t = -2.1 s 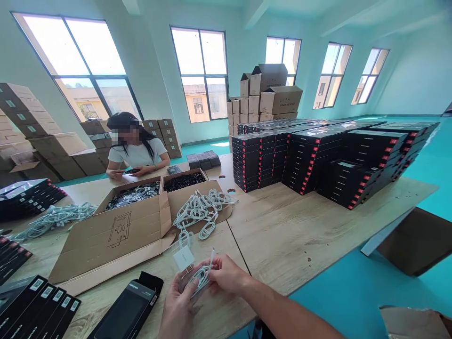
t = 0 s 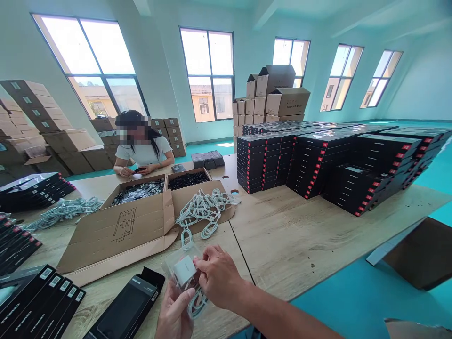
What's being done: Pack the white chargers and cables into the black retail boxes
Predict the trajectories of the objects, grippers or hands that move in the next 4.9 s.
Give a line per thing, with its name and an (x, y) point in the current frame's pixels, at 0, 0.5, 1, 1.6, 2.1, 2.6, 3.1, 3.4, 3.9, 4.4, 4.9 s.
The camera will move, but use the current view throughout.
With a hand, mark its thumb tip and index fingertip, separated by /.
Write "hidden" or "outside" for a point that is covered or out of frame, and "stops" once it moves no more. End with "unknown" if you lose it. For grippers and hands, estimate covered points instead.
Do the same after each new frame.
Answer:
clear plastic tray with white charger: (188, 279) (183, 282) (185, 277) (188, 264) (184, 286) (181, 292) (200, 290) (211, 251) (191, 238) (189, 235) (182, 250)
coiled white cable: (198, 299) (193, 304) (195, 295) (197, 280) (191, 307) (189, 312) (204, 315) (201, 265) (178, 253) hidden hidden
black retail box: (127, 308) (127, 308) (127, 308) (127, 308) (127, 308) (127, 308) (127, 308) (134, 306) (149, 276) (182, 264) (175, 266)
left hand: (196, 283)/(187, 262) (188, 289)/(182, 262) (190, 283)/(179, 256) (192, 276)/(176, 257) (183, 284)/(183, 263) (188, 268)/(159, 258) (191, 268)/(174, 249) (152, 298)/(146, 276) (170, 279)/(161, 245) (192, 271)/(172, 236) (192, 268)/(156, 249)
right hand: (201, 273)/(194, 264) (205, 289)/(189, 262) (200, 269)/(188, 256) (204, 267)/(208, 241) (197, 295)/(193, 267) (192, 282)/(194, 255) (210, 259)/(206, 245) (224, 243)/(227, 231) (203, 240)/(208, 218) (207, 225)/(199, 217) (193, 235)/(181, 236)

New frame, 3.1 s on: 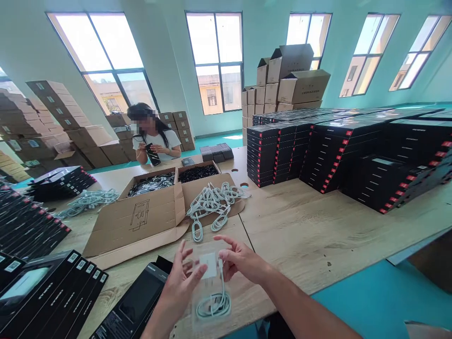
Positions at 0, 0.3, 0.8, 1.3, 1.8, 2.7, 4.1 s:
clear plastic tray with white charger: (210, 281) (219, 243) (200, 231) (197, 229) (190, 242) (201, 254) (207, 268)
coiled white cable: (213, 305) (210, 257) (188, 245) hidden hidden hidden hidden
black retail box: (134, 303) (146, 295) (158, 269) (192, 259) (191, 259) (196, 255) (205, 293)
left hand: (200, 260)/(183, 240) (164, 284)/(159, 264) (181, 269)/(171, 236) (201, 263)/(181, 228) (201, 259)/(166, 240) (190, 251)/(184, 236) (189, 252)/(190, 238)
right hand: (219, 252)/(214, 237) (233, 237)/(236, 224) (211, 233)/(216, 211) (216, 219)/(207, 210) (202, 228)/(190, 229) (212, 242)/(213, 226) (219, 237)/(212, 232)

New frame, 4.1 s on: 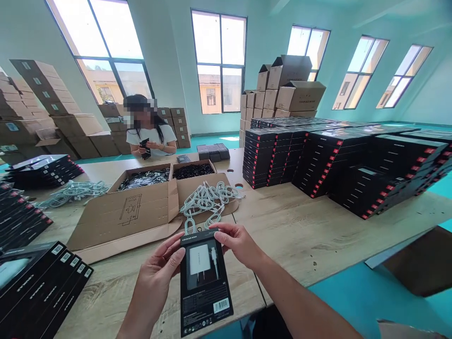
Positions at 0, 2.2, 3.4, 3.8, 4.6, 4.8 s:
black retail box: (204, 282) hidden (26, 259) stops
black retail box: hidden (308, 207) (171, 279) (189, 276) (175, 264) (174, 262)
left hand: (185, 246)/(185, 234) (204, 262)/(200, 242) (185, 284)/(194, 250) (192, 281)/(196, 248) (183, 266)/(186, 235) (183, 266)/(184, 235)
right hand: (215, 233)/(208, 229) (311, 220)/(311, 210) (198, 283)/(186, 259) (207, 263)/(200, 248) (202, 251)/(194, 251) (191, 262)/(201, 246)

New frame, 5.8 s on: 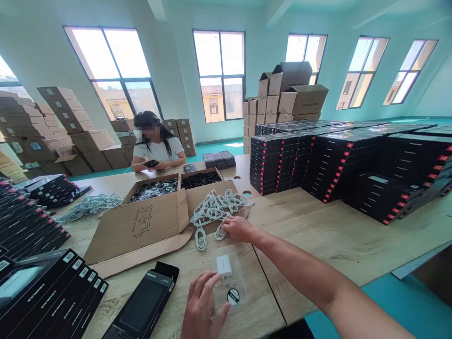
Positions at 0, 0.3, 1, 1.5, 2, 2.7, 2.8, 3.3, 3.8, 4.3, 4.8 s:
coiled white cable: (220, 231) (225, 237) (232, 227) (223, 268) (221, 267) (226, 266) (224, 266) (222, 268) (223, 270) (219, 266) (217, 269)
left hand: (221, 300)/(219, 277) (201, 262)/(199, 254) (205, 248)/(203, 241) (220, 260)/(223, 266) (224, 263)/(224, 269) (231, 270)/(228, 272) (228, 269)/(225, 272) (223, 288)/(221, 280) (221, 276)/(221, 277) (220, 270)/(214, 269) (219, 269)/(213, 274)
right hand: (227, 233)/(223, 234) (229, 236)/(228, 237) (230, 219)/(229, 229) (227, 244)/(223, 250) (231, 270)/(234, 275) (235, 231)/(233, 236) (242, 226)/(240, 233) (239, 248)/(230, 231) (232, 254)/(232, 254) (237, 247)/(239, 237) (230, 258)/(227, 250)

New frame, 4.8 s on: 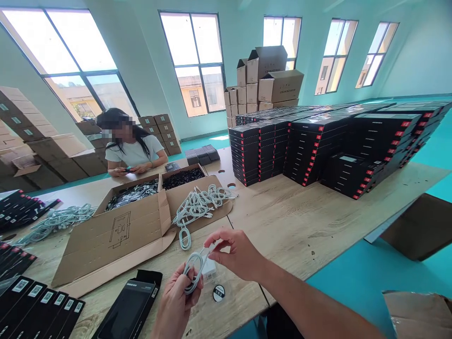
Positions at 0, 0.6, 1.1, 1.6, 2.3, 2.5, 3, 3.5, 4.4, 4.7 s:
coiled white cable: (193, 272) (194, 275) (190, 276) (192, 281) (199, 279) (201, 287) (197, 288) (200, 288) (218, 253) (222, 251)
left hand: (199, 269)/(194, 275) (197, 279)/(196, 273) (197, 281)/(195, 278) (198, 281)/(198, 272) (202, 285)/(202, 286) (207, 296)/(210, 292) (205, 299)/(208, 292) (206, 296)/(208, 305) (201, 277)/(193, 301) (204, 279)/(194, 301)
right hand: (208, 257)/(204, 251) (202, 259)/(205, 261) (195, 276)/(194, 262) (197, 280)/(195, 281) (214, 241)/(209, 249) (212, 278)/(213, 277) (201, 273)/(205, 273) (200, 289)/(200, 291) (209, 248)/(211, 236) (214, 239)/(216, 235)

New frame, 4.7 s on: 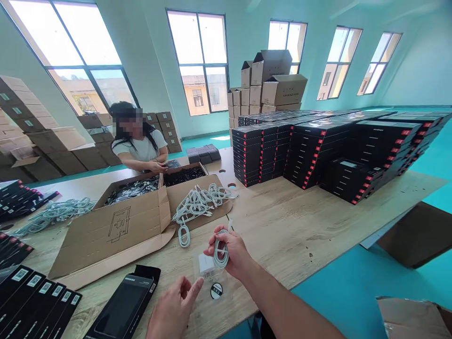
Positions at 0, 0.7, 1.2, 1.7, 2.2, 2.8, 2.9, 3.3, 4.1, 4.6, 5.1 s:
clear plastic tray with white charger: (210, 274) (210, 274) (210, 274) (210, 274) (194, 255) (179, 265) (177, 268) (179, 272) (179, 267) (182, 269) (177, 275)
coiled white cable: (221, 249) (207, 275) (211, 272) (228, 250) (209, 263) (201, 275) (199, 277) (200, 277) (198, 275) (201, 278) (196, 282)
left hand: (203, 276)/(192, 297) (213, 270)/(211, 261) (212, 268)/(216, 266) (200, 287)/(187, 301) (199, 267)/(190, 259) (192, 275)/(190, 266) (193, 276)/(191, 266) (198, 271)/(195, 267) (189, 267)/(188, 250) (193, 270)/(192, 254) (193, 272)/(190, 254)
right hand: (213, 236)/(216, 232) (194, 253)/(196, 258) (203, 237)/(202, 257) (222, 224)/(225, 232) (214, 238)/(206, 236) (202, 264)/(197, 247) (198, 268)/(194, 249) (201, 267)/(194, 247) (208, 261)/(205, 252) (209, 251)/(208, 246) (197, 253)/(199, 258)

